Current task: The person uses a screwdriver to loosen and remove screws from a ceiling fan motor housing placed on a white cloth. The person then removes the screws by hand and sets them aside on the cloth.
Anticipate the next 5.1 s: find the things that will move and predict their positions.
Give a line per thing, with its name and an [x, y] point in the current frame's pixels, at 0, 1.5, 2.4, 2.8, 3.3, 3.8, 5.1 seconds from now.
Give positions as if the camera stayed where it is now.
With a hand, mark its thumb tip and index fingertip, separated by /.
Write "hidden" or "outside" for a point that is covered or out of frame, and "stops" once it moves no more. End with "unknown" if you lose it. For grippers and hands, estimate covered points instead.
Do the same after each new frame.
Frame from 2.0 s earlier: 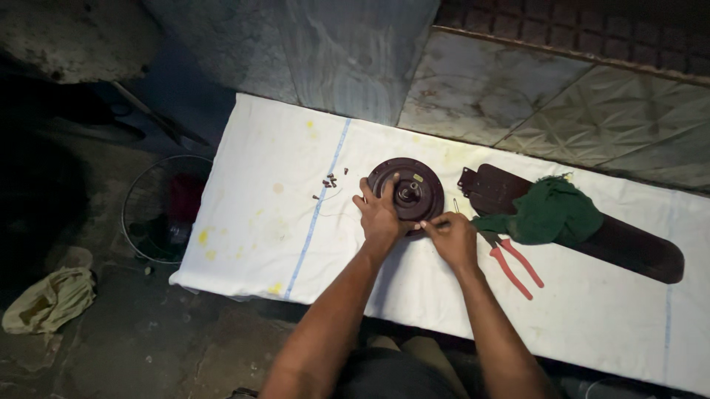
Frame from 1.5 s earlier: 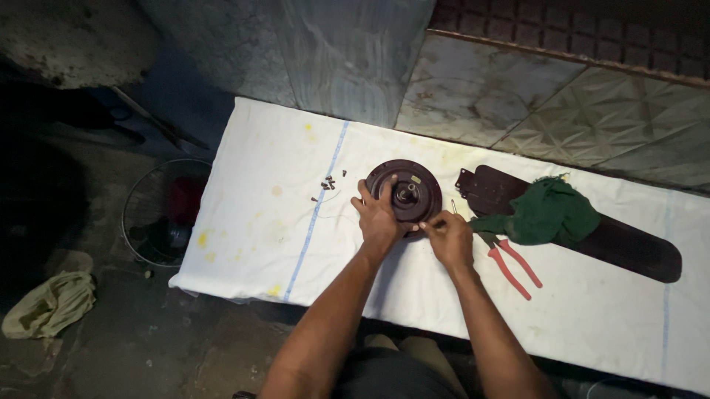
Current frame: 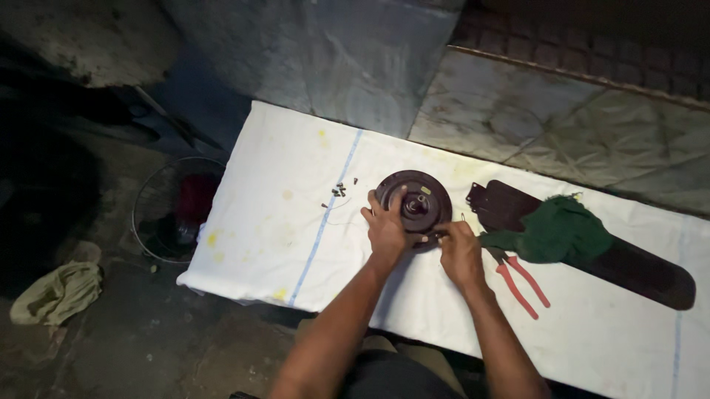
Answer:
small dark screw: [436, 237] [432, 238] [327, 202] stops
left hand: [425, 244]/[404, 186] [425, 245]/[405, 188] [357, 230]/[350, 219] [386, 221]/[380, 219] [395, 227]/[376, 227] [415, 245]/[370, 192] [415, 245]/[372, 193]
right hand: [441, 237]/[440, 228] [436, 235]/[440, 231] [379, 223]/[380, 217] [425, 250]/[431, 244] [416, 247]/[426, 242] [430, 246]/[431, 245] [425, 247]/[431, 244]

